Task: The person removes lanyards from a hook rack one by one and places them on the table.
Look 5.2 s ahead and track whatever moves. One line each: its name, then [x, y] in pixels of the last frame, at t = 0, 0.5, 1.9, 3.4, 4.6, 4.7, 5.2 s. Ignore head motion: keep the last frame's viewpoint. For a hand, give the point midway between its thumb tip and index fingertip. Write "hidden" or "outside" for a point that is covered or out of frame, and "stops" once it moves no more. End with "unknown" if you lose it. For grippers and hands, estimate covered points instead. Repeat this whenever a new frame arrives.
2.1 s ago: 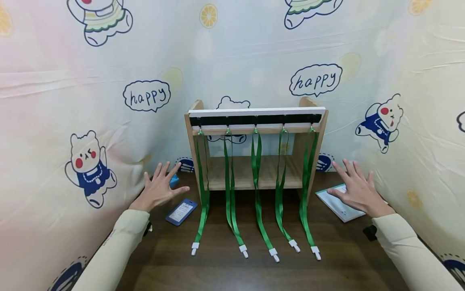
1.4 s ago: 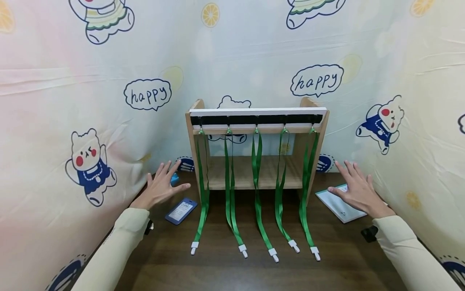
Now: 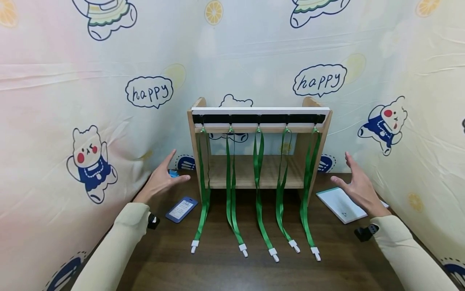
left hand: [175, 162] [173, 158] [181, 149] [188, 142] stops
right hand: [333, 164] [339, 161] [334, 156] [317, 146] [306, 138] [305, 137] [304, 134]

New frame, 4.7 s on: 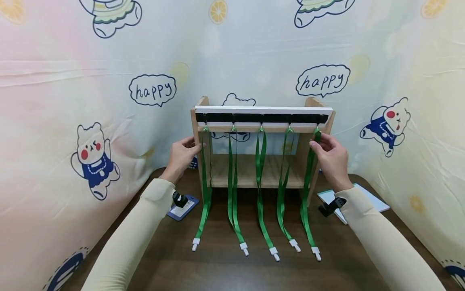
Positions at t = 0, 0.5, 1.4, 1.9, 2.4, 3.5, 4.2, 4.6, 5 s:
green lanyard with white clip: [307, 192] [304, 191] [301, 192] [301, 192] [302, 192] [309, 195] [312, 203] [314, 212] [316, 219]
right hand: [308, 136] [307, 134] [304, 131] [305, 133] [307, 134] [321, 144] [326, 164] [325, 178] [320, 191]

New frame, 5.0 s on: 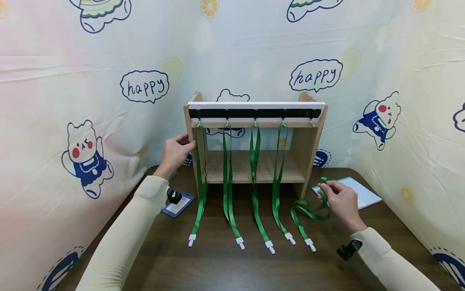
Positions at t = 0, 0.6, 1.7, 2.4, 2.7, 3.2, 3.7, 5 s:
right hand: [314, 186] [305, 201] [296, 202] [300, 199] [301, 197] [304, 195] [307, 192] [309, 153]

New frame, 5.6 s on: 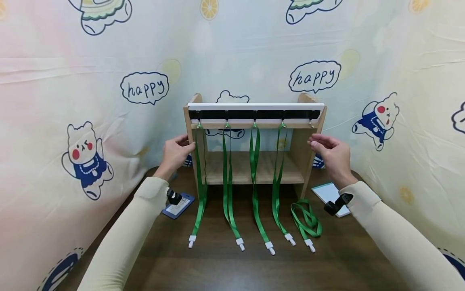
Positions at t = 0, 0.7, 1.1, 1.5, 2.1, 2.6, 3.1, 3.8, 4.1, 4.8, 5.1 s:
green lanyard with white clip: [276, 185] [276, 185] [276, 185] [276, 185] [275, 186] [273, 185] [272, 185] [276, 186] [279, 188] [282, 195] [284, 202]
right hand: [306, 138] [296, 131] [287, 131] [281, 131] [272, 131] [266, 132] [270, 130] [277, 132] [282, 137] [288, 152] [290, 162]

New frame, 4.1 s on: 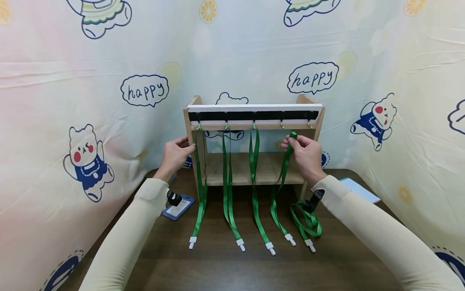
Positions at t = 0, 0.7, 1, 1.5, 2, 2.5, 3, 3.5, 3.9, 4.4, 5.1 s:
green lanyard with white clip: [278, 188] [281, 195] [283, 202] [285, 211] [284, 216] [283, 218] [283, 218] [283, 218] [281, 218] stops
right hand: [281, 138] [287, 152] [290, 162] [283, 181] [276, 196] [271, 197] [273, 198] [276, 201] [277, 201] [279, 199] [283, 185]

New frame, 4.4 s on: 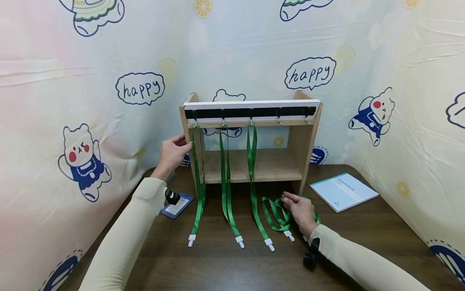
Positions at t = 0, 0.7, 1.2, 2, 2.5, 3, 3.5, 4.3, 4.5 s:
right hand: [278, 196] [281, 183] [289, 164] [289, 136] [282, 128] [276, 126] [265, 127] [243, 131] [239, 131]

